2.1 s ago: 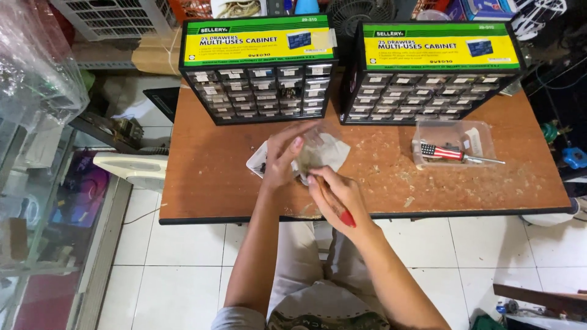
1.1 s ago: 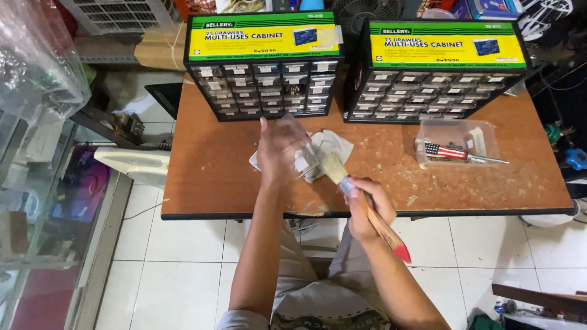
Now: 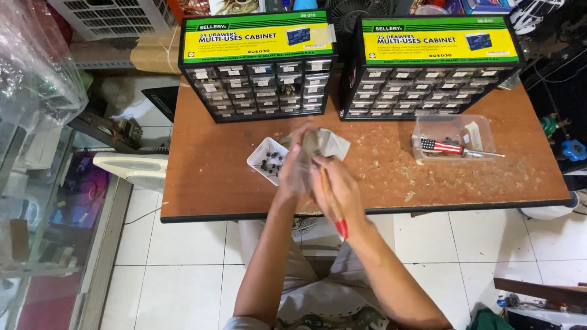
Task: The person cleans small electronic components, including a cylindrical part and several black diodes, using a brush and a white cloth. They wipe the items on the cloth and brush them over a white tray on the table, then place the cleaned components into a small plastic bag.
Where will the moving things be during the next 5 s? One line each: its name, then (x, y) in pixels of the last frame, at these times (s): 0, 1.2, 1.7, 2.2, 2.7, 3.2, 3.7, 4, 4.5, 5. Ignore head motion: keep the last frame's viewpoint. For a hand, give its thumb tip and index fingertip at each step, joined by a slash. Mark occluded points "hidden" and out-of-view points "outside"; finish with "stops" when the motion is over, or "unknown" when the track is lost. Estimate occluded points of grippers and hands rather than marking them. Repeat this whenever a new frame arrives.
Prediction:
wooden paintbrush with red tip: (327, 188) (328, 168) (324, 171) (334, 171) (331, 171) (335, 174) (332, 179) (331, 174) (328, 169) (331, 178)
small clear plastic drawer: (305, 160) (302, 147) (303, 150) (302, 148) (306, 148) (303, 149) (309, 151) (311, 152) (306, 145) (303, 149)
left hand: (298, 146)/(315, 129) (278, 130)/(304, 127) (277, 140)/(305, 123) (279, 135)/(301, 122) (278, 122)/(309, 126) (276, 121)/(316, 134) (280, 123)/(306, 126) (291, 125)/(313, 128) (283, 116)/(305, 117) (285, 129)/(311, 129)
right hand: (315, 168)/(313, 163) (323, 169)/(323, 160) (315, 172)/(317, 164) (325, 172)/(324, 163) (320, 174)/(314, 170) (324, 178)/(318, 181) (323, 176)/(320, 175) (324, 171)/(321, 171) (321, 171)/(319, 167) (320, 176)/(315, 174)

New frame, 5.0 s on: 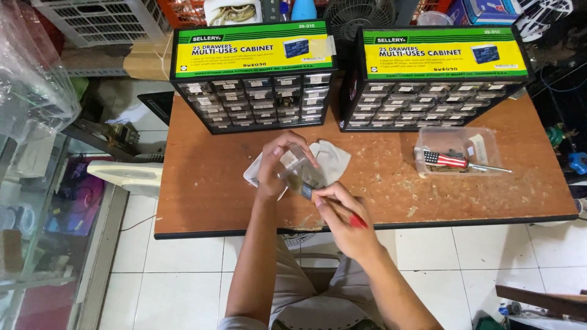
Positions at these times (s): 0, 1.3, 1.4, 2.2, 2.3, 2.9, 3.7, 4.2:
wooden paintbrush with red tip: (330, 202) (374, 155) (371, 152) (357, 180) (360, 178) (370, 189) (353, 172) (368, 165)
small clear plastic drawer: (301, 171) (328, 166) (327, 164) (305, 143) (306, 143) (310, 156) (312, 158) (289, 140)
left hand: (281, 152)/(309, 149) (286, 151)/(327, 146) (284, 155)/(324, 145) (270, 142)/(317, 129) (271, 143)/(318, 130) (333, 180)/(297, 136) (327, 176)/(301, 139) (313, 156)/(278, 134)
right hand: (319, 200)/(314, 197) (349, 166)/(366, 152) (345, 166)/(362, 152) (355, 181)/(360, 163) (357, 180)/(361, 163) (359, 186)/(354, 178) (354, 173)/(344, 173) (359, 178)/(356, 167)

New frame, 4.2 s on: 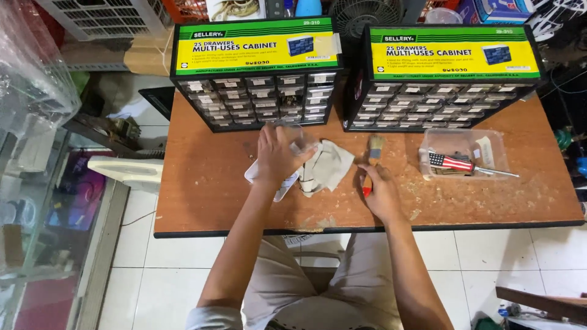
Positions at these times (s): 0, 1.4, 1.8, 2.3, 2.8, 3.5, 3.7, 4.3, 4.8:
white cloth: (326, 166) (326, 166) (326, 166) (326, 166) (326, 166) (326, 166) (326, 166) (323, 157) (311, 165)
left hand: (316, 155)/(281, 132) (305, 155)/(282, 147) (284, 183)/(278, 176) (274, 188)/(276, 181) (262, 179)/(260, 176) (246, 173)/(249, 172) (230, 170)/(237, 172) (296, 166)/(303, 174) (301, 167)/(300, 177)
right hand: (362, 178)/(359, 166) (378, 184)/(371, 168) (376, 182)/(373, 167) (377, 185)/(376, 168) (378, 186)/(377, 169) (381, 185)/(384, 168) (385, 185)/(388, 172) (318, 175)/(317, 172) (311, 152)/(320, 133)

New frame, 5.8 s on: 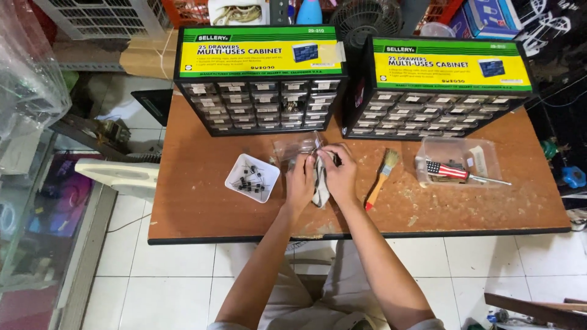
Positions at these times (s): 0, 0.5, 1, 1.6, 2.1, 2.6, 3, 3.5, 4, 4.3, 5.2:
white cloth: (320, 182) (323, 170) (330, 142) (336, 102) (357, 96) (356, 110) (342, 115) (332, 152) (358, 122) (323, 143) (348, 145)
black cylindrical diode with wire leads: (317, 144) (296, 127) (279, 89) (311, 81) (340, 74) (346, 73) (339, 72) (329, 58) (295, 53) (361, 86) (344, 127)
left hand: (308, 158)/(312, 163) (291, 137)/(300, 144) (268, 96)/(280, 105) (308, 87)/(314, 94) (335, 76)/(339, 93) (339, 74)/(342, 88) (330, 77)/(332, 91) (323, 70)/(325, 86) (292, 65)/(298, 79) (347, 90)/(345, 104) (334, 133)/(332, 139)
right hand: (318, 151)/(320, 148) (328, 164)/(328, 161) (349, 129)/(338, 122) (364, 76)/(356, 69) (390, 81)/(366, 59) (377, 101)/(367, 84) (362, 104)/(367, 98) (359, 145)/(347, 153) (407, 107)/(395, 109) (337, 146)/(339, 104) (357, 119)/(348, 123)

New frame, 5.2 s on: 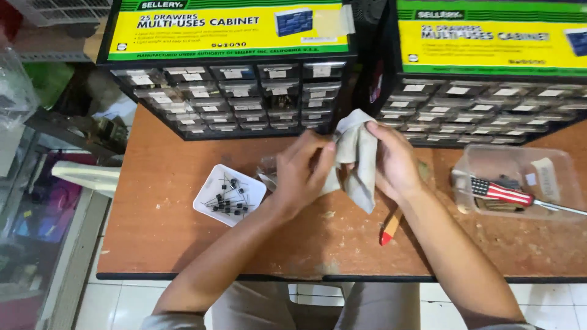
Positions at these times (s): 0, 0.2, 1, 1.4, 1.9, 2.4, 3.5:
white cloth: (356, 156) (352, 158) (332, 164) (333, 161) (333, 165) (331, 166) (327, 164)
black cylindrical diode with wire leads: (345, 136) (342, 145) (326, 143) (322, 141) (328, 150) (328, 150) (322, 147)
left hand: (331, 145)/(329, 153) (339, 155)/(335, 162) (320, 147)/(319, 148) (314, 144)/(315, 144) (322, 153)/(321, 153) (320, 151)/(320, 152) (315, 150)/(314, 147)
right hand: (367, 123)/(354, 129) (365, 142)/(353, 140) (339, 139)/(339, 136) (347, 136)/(343, 130) (340, 154)/(335, 141) (337, 158)/(330, 137) (337, 151)/(333, 145)

